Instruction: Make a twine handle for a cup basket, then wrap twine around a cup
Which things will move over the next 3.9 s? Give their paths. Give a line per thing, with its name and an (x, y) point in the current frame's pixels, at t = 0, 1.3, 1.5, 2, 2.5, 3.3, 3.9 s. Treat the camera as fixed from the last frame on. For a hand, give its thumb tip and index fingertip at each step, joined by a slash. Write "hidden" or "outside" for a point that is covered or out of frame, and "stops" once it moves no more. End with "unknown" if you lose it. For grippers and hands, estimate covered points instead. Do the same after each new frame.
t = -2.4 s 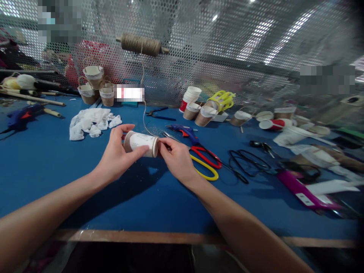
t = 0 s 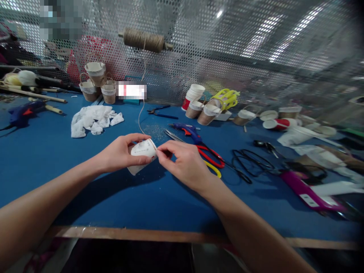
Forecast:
white printed paper cup: (141, 155) (140, 154) (140, 155) (141, 153) (146, 153) (150, 156) (147, 142)
jute twine strand: (139, 115) (140, 114) (140, 115) (140, 115) (139, 113) (143, 111) (147, 107)
left hand: (152, 160)/(151, 140) (151, 153)/(151, 139) (151, 153)/(152, 141) (150, 157)/(149, 137) (147, 160)/(157, 139) (153, 171)/(160, 140) (151, 133)/(147, 138)
right hand: (160, 151)/(158, 157) (159, 149)/(156, 153) (160, 150)/(156, 155) (158, 151)/(156, 155) (160, 142)/(159, 148) (159, 150)/(161, 154) (164, 145)/(167, 149)

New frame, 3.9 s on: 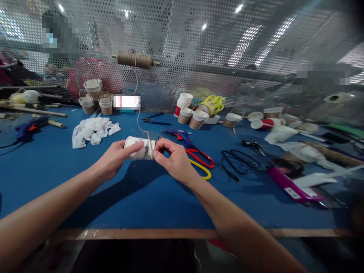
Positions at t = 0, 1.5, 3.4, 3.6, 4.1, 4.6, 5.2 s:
white printed paper cup: (140, 149) (135, 155) stops
blue hot glue gun: (181, 137) (181, 137) hidden (178, 158) stops
jute twine strand: (138, 119) (132, 119) (130, 125) stops
left hand: (143, 141)/(140, 145) (144, 151)/(141, 150) (141, 148)/(139, 151) stops
right hand: (155, 150)/(157, 154) (182, 131)/(183, 133) unknown

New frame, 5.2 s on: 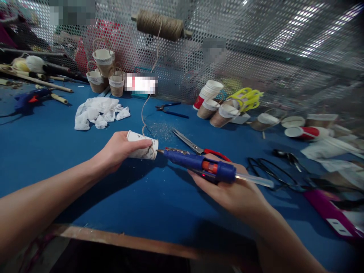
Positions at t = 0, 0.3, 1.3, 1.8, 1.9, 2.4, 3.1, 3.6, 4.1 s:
blue hot glue gun: (203, 165) (201, 168) (212, 158) (216, 157) (216, 159) (217, 160) (218, 155) (221, 156) (218, 160)
jute twine strand: (143, 108) (143, 106) (146, 104) stops
right hand: (190, 171)/(194, 174) (189, 172)/(196, 176) (200, 164)/(192, 167) (204, 164)/(190, 161) (206, 168)/(190, 167) (202, 172)/(194, 170) (200, 164)/(208, 179) (201, 162)/(200, 171) (198, 168)/(199, 174)

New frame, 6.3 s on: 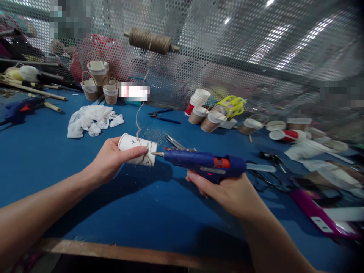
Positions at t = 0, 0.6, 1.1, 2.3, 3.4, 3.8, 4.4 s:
white printed paper cup: (138, 150) (139, 150) (139, 150) (137, 150) (136, 153) (142, 156) (142, 161)
blue hot glue gun: (209, 164) (210, 155) (210, 155) (204, 166) (194, 136) (198, 141) (198, 141)
jute twine strand: (138, 112) (138, 112) (138, 112) (136, 112) (135, 112) (138, 109) (152, 111)
left hand: (148, 149)/(143, 145) (148, 152)/(144, 146) (148, 152)/(144, 146) (147, 145)/(143, 145) (147, 147)/(144, 145) (153, 158)/(147, 153) (153, 157)/(148, 155)
right hand: (188, 172)/(190, 180) (189, 165)/(189, 171) (189, 164)/(188, 172) (186, 175)/(186, 178) (189, 136)/(193, 144) (157, 132)/(151, 147) (158, 142)/(159, 141)

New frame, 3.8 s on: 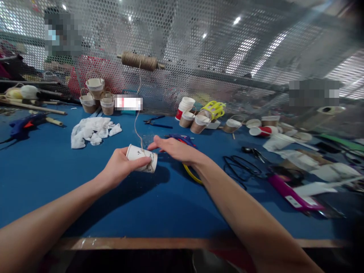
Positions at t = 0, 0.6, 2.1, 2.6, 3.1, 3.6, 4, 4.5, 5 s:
white printed paper cup: (142, 159) (143, 162) (145, 162) (145, 160) (145, 161) (143, 162) (142, 163) (138, 154) (139, 152)
jute twine strand: (136, 119) (148, 121) (146, 123) (148, 121) (147, 123) (145, 125) (143, 124) (137, 121) (140, 122)
left hand: (151, 159)/(146, 156) (152, 157)/(148, 157) (153, 162)/(148, 158) (153, 166)/(150, 160) (152, 164)/(148, 158) (151, 157)/(147, 156) (150, 153)/(148, 157) (139, 141)/(145, 145) (145, 153)/(146, 145)
right hand: (153, 137)/(149, 151) (155, 145)/(155, 144) (154, 147)/(155, 148) (156, 148)/(157, 149) (156, 147)/(156, 148) (152, 148)/(154, 150) (152, 149)/(153, 151) (156, 144)/(155, 148) (156, 149)/(153, 151)

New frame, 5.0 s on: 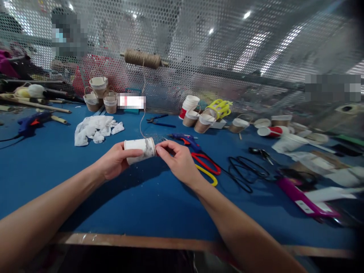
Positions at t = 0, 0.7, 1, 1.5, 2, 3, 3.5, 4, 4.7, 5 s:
white printed paper cup: (140, 150) (138, 153) (137, 154) (139, 150) (139, 150) (139, 150) (147, 155) (143, 156) (146, 161) (146, 167)
left hand: (145, 151)/(147, 144) (141, 143)/(144, 145) (140, 143)/(144, 145) (144, 150)/(142, 145) (143, 152)/(142, 147) (141, 148)/(142, 148) (150, 166)/(153, 161) (150, 156)/(153, 155) (155, 161)/(153, 168) (154, 156)/(153, 166)
right hand: (157, 148)/(154, 149) (155, 150)/(153, 154) (153, 155)/(152, 157) (157, 150)/(155, 153) (156, 153)/(155, 155) (171, 141)/(168, 143) (159, 144)/(161, 153) (165, 139)/(163, 147) (161, 139)/(148, 143) (162, 149)/(149, 145)

